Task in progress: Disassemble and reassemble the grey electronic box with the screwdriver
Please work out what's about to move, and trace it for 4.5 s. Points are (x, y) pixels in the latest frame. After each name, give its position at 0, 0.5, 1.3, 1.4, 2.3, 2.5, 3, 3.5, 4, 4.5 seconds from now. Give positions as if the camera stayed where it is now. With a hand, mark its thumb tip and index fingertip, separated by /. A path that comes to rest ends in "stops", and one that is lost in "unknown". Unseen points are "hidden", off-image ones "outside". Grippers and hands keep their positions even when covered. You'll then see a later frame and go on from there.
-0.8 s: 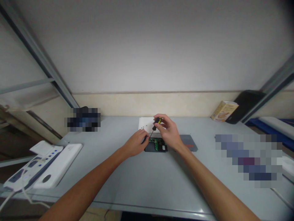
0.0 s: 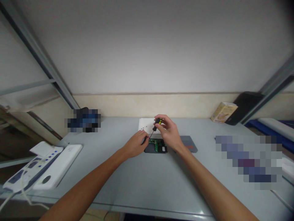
right hand: (156, 124)/(155, 118) (157, 124)/(155, 118) (157, 124)/(156, 118) (157, 124)/(155, 118) (158, 120)/(156, 120) (160, 119)/(156, 117) stops

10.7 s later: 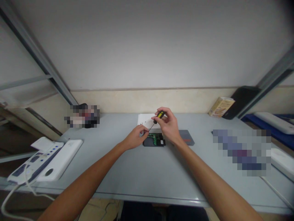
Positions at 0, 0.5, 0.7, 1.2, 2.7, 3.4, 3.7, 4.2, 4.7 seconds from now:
black and yellow screwdriver: (157, 120) (179, 113) (184, 120) (168, 128) (183, 133) (183, 136) (183, 136) (184, 135) (181, 136)
green circuit board: (156, 139) (156, 139) (156, 139) (158, 139) (169, 165) stops
grey box base: (151, 141) (151, 141) (151, 141) (151, 140) (156, 138) stops
left hand: (148, 133)/(148, 134) (154, 122)/(154, 123) (158, 122)/(157, 122) (154, 146)/(156, 130) (159, 151)/(162, 149) (152, 142)/(153, 134) (152, 143)/(152, 136) stops
right hand: (154, 118)/(158, 111) (182, 105)/(186, 104) (183, 112)/(187, 109) (162, 137)/(159, 128) (178, 133)/(174, 131) (176, 135)/(173, 136) (176, 135)/(173, 135) (176, 135)/(173, 135) (173, 135)/(171, 136)

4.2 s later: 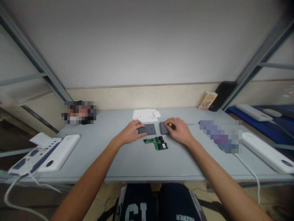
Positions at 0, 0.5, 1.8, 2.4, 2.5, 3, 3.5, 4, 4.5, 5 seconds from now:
black and yellow screwdriver: (173, 126) (171, 126) (170, 125) (170, 125) (170, 125) (170, 125) (171, 127) (167, 141) (159, 131) (158, 133)
green circuit board: (158, 143) (158, 143) (158, 143) (158, 143) (158, 143) (158, 143) (158, 143) (151, 138) (147, 127) (148, 129)
left hand: (146, 135)/(146, 128) (146, 135)/(146, 129) (143, 130)/(146, 127) (144, 134)/(146, 125) (145, 135)/(146, 125) (145, 135)/(146, 125) (143, 134)/(144, 123) (139, 135)/(140, 123) (139, 134)/(141, 122) (141, 136)/(141, 123)
right hand: (167, 126)/(165, 126) (164, 126)/(162, 127) (164, 124)/(163, 124) (165, 124)/(163, 124) (165, 124)/(163, 124) (165, 124)/(163, 124) (165, 126)/(163, 125) (158, 146)/(154, 138) (151, 134)/(150, 128) (151, 137)/(150, 131)

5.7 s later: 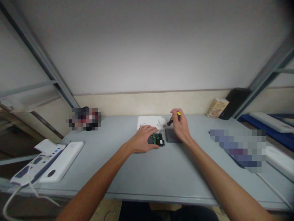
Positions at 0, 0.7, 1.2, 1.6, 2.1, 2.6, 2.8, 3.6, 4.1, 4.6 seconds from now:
left hand: (159, 149)/(160, 132) (161, 150)/(161, 136) (161, 150)/(160, 136) (159, 138)/(157, 132) (153, 132)/(153, 133) (152, 131)/(152, 131) (150, 130)/(153, 131) (152, 133)/(150, 133) (154, 135)/(153, 133) (159, 144)/(157, 127)
right hand: (174, 111)/(171, 113) (171, 116)/(170, 118) (169, 116)/(170, 118) (175, 113)/(173, 117) (173, 114)/(171, 119) (174, 113)/(172, 119) (174, 113)/(172, 119) (169, 117)/(168, 121) (167, 117)/(168, 116) (173, 114)/(171, 113)

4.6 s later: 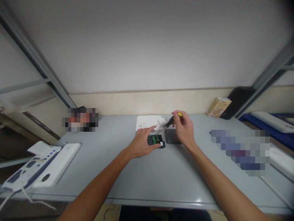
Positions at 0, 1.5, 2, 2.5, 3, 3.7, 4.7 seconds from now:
left hand: (159, 146)/(156, 127) (159, 149)/(160, 136) (159, 148)/(160, 136) (159, 147)/(160, 136) (159, 146)/(160, 137) (159, 147)/(160, 137) (160, 147)/(159, 142)
right hand: (174, 114)/(172, 114) (169, 119)/(167, 120) (169, 119)/(167, 120) (169, 119)/(168, 119) (169, 118)/(169, 119) (170, 119)/(168, 120) (167, 119)/(160, 115)

